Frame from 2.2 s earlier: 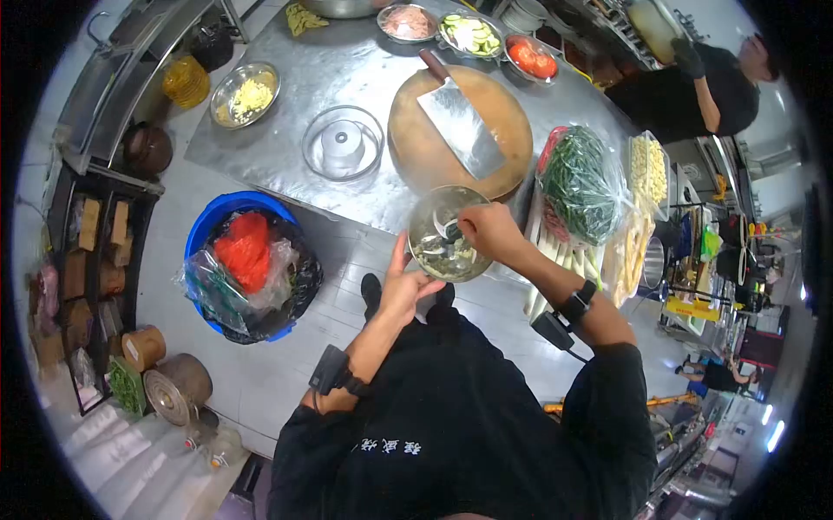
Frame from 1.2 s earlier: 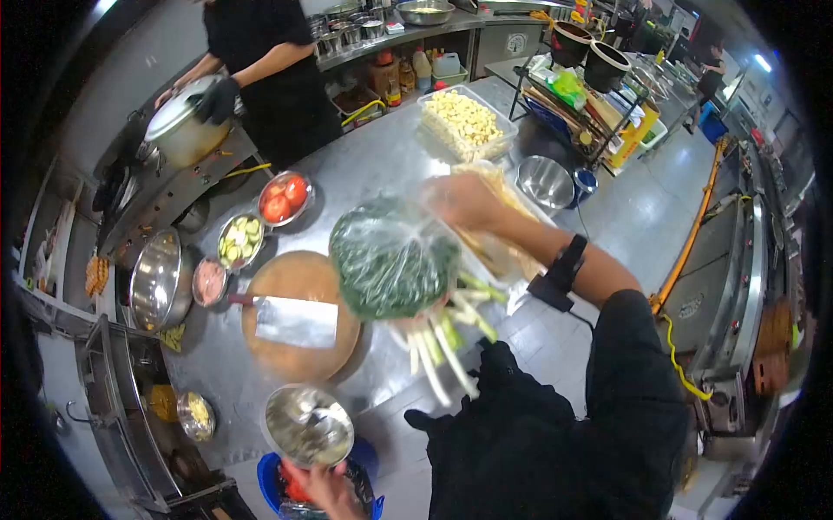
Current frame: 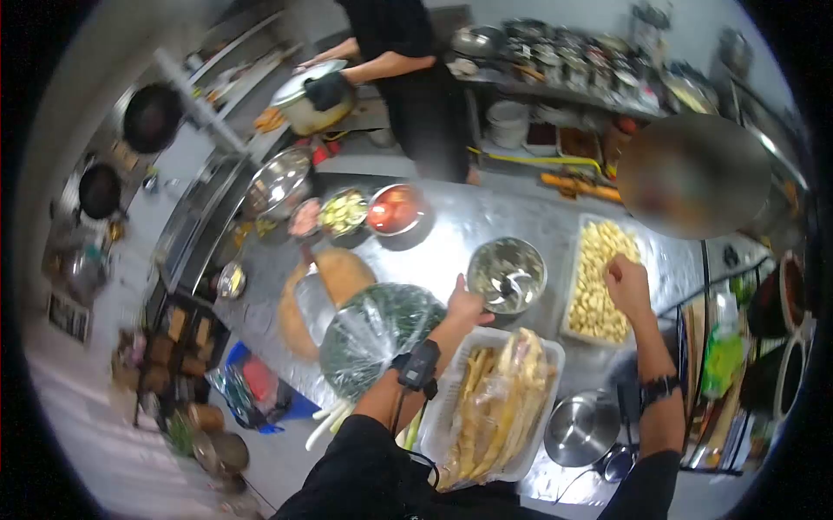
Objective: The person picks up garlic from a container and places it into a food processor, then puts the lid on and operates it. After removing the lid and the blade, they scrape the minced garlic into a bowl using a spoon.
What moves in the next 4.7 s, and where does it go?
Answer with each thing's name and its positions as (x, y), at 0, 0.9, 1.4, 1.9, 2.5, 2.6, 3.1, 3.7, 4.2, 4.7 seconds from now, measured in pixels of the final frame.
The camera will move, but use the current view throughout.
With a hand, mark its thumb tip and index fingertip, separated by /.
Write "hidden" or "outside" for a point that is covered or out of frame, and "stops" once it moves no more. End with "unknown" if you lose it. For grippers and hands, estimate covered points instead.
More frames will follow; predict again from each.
garlic clove: (612, 268) (241, 458) (190, 433) (162, 419) (271, 436) (291, 443) (354, 432) (453, 402) (456, 419) hidden
left hand: (482, 295)/(468, 275) (233, 464)/(233, 457) (192, 438)/(189, 433) (162, 419)/(162, 418) (273, 441)/(272, 426) (293, 448)/(295, 436) (386, 277)/(375, 251) (457, 407)/(461, 390) (461, 427)/(465, 416) (450, 426)/(451, 420)
right hand: (608, 272)/(609, 270) (247, 457)/(248, 453) (191, 433)/(192, 431) (189, 391)/(182, 384) (356, 451)/(358, 436) (472, 434)/(476, 421) (619, 326)/(621, 317) (612, 284)/(610, 271) (602, 284)/(602, 283) (618, 282)/(614, 273)

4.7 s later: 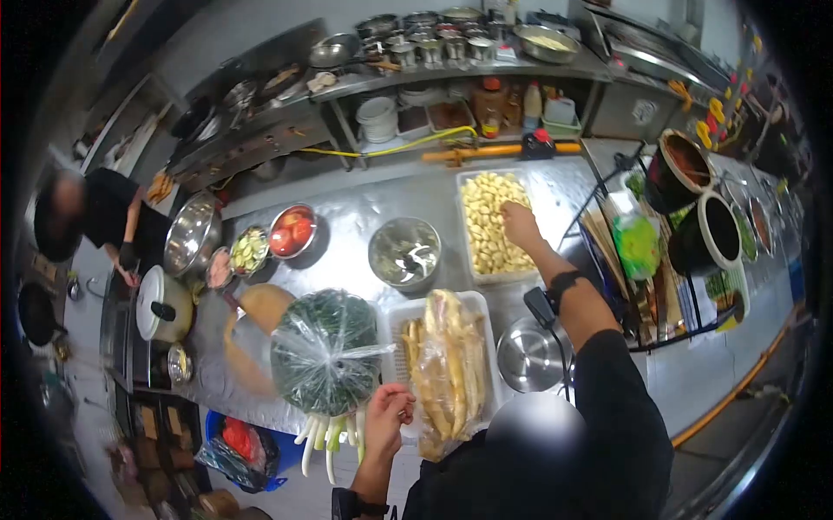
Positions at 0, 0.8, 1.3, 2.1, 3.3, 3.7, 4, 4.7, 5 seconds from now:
garlic clove: hidden hidden hidden hidden hidden hidden hidden (423, 350) (395, 383)
left hand: (406, 395)/(404, 389) (426, 386)/(426, 379) (420, 340)/(424, 331) (428, 279)/(429, 275) (295, 493)/(288, 486) (360, 424)/(356, 413) (417, 383)/(418, 374) (424, 361)/(416, 343) (394, 392)/(385, 380)
right hand: (508, 219)/(502, 213) (495, 255)/(500, 249) (444, 322)/(447, 318) (472, 296)/(472, 307) (234, 471)/(219, 462) (483, 272)/(478, 256) (520, 251)/(521, 246) (433, 347)/(430, 344) (406, 376)/(400, 375)

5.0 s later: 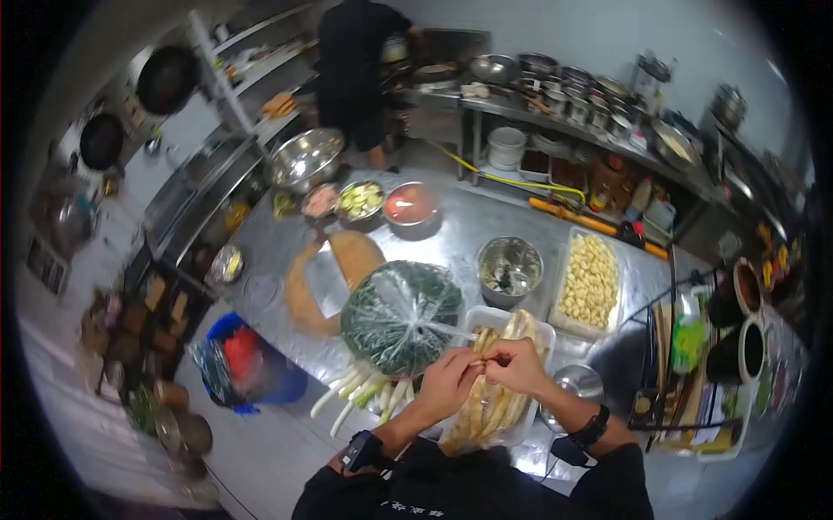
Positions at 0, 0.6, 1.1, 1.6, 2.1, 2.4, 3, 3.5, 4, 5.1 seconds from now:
garlic clove: (480, 363) (235, 405) (164, 415) (458, 288) hidden hidden hidden hidden hidden hidden
left hand: (480, 368)/(479, 354) (237, 405)/(229, 399) (162, 414)/(162, 413) (401, 356)/(400, 336) (488, 345)/(492, 332) (527, 349)/(531, 338) (509, 352)/(513, 342) (524, 342)/(528, 331) (516, 352)/(520, 341) (495, 360)/(500, 350)
right hand: (488, 362)/(483, 359) (236, 399)/(241, 400) (165, 366)/(158, 360) (454, 290)/(457, 283) (580, 271)/(579, 265) (607, 274)/(610, 267) (592, 253)/(598, 248) (589, 271)/(594, 266) (588, 281)/(599, 256) (545, 243)/(547, 236)

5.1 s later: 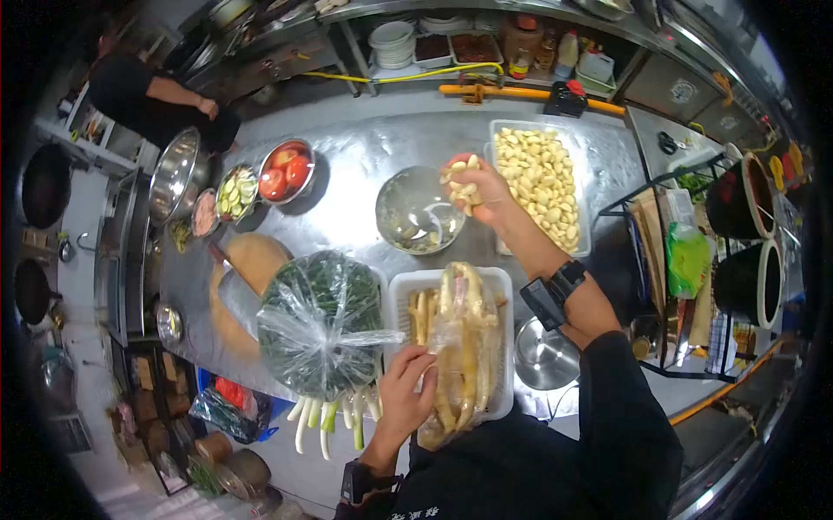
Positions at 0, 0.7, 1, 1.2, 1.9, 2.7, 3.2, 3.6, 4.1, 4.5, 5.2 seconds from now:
handful of garlic cloves: (462, 186) (423, 223) (423, 223) (423, 223) (423, 223) hidden hidden hidden hidden hidden hidden
handful of garlic cloves: hidden hidden hidden hidden (556, 182) (429, 212) hidden hidden hidden hidden hidden
handful of garlic cloves: hidden hidden hidden hidden hidden hidden hidden hidden hidden (536, 195) (408, 203)
left hand: (432, 369)/(432, 358) (434, 366)/(434, 354) (453, 360)/(454, 347) (460, 358)/(463, 347) (448, 363)/(452, 354) (445, 355)/(447, 346) (451, 346)/(454, 337) (470, 342)/(473, 333) (465, 350)/(468, 341) (430, 347)/(432, 337) (424, 357)/(423, 347)
right hand: (452, 174)/(453, 162) (490, 182)/(492, 160) (526, 243)/(525, 191) (531, 235)/(527, 199) (540, 192)/(540, 174) (441, 213)/(429, 198) (546, 175)/(537, 161) (520, 218)/(505, 181) (512, 215)/(507, 188) (534, 205)/(531, 191) (416, 220)/(399, 187)

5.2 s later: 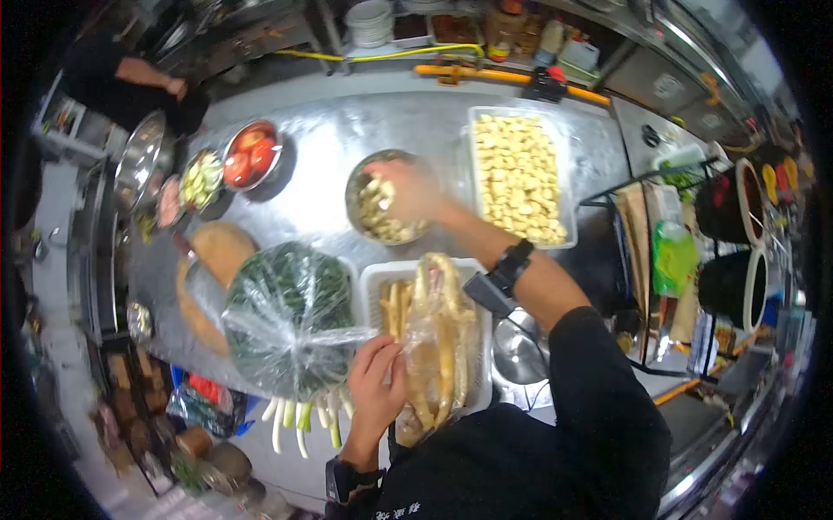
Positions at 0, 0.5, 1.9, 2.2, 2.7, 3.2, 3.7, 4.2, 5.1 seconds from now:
handful of garlic cloves: hidden hidden (469, 172) (390, 185) hidden hidden hidden hidden hidden
garlic clove: hidden hidden hidden hidden (379, 167) (431, 147) (519, 154) (490, 215) (412, 357)
left hand: (401, 358)/(399, 348) (408, 356)/(408, 346) (414, 352)/(414, 344) (395, 353)/(393, 342) (399, 346)/(397, 335) (407, 352)/(407, 341) (418, 363)/(419, 352) (405, 370)/(405, 360) (421, 362)/(410, 343)
right hand: (389, 208)/(371, 172) (503, 192)/(515, 161) (462, 161)/(460, 148) (377, 178)/(375, 171) (384, 164)/(384, 163) (436, 146)/(435, 141) (525, 147)/(518, 151) (477, 147)/(472, 136) (425, 351)/(420, 345)

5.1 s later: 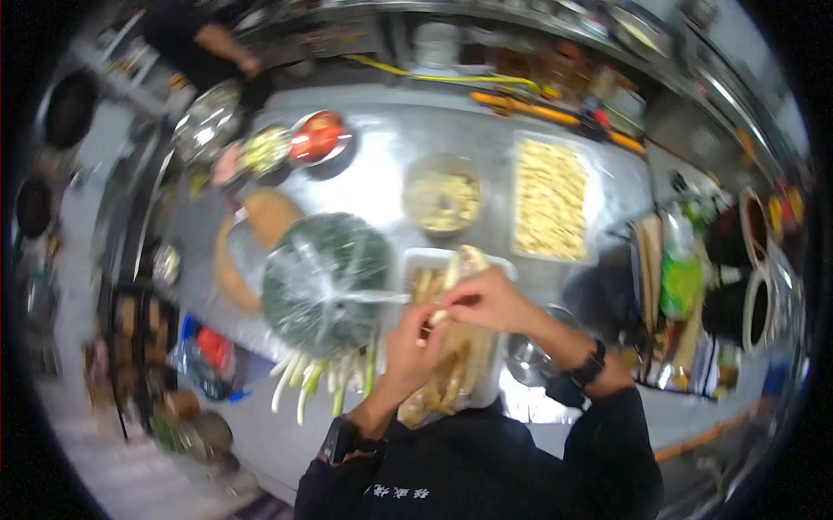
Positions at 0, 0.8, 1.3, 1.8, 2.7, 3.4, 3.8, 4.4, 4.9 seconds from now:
translucent plastic container lid: hidden hidden hidden hidden (586, 231) (586, 214) (601, 162) (550, 199) (545, 200)
garlic clove: (439, 316) (217, 468) hidden hidden hidden hidden hidden hidden hidden
left hand: (445, 324)/(439, 305) (226, 475)/(218, 472) (207, 487)/(201, 483) (338, 403)/(331, 394) (520, 224)/(512, 218) (518, 225)/(511, 223) (513, 230)/(511, 225) (523, 224)/(515, 211) (514, 235)/(512, 212)
right hand: (452, 310)/(448, 305) (213, 462)/(210, 461) (175, 462)/(178, 457) (431, 301)/(430, 290) (579, 205)/(580, 213) (589, 188)/(590, 188) (610, 148)/(611, 142) (572, 177)/(580, 166) (572, 178)/(578, 179)

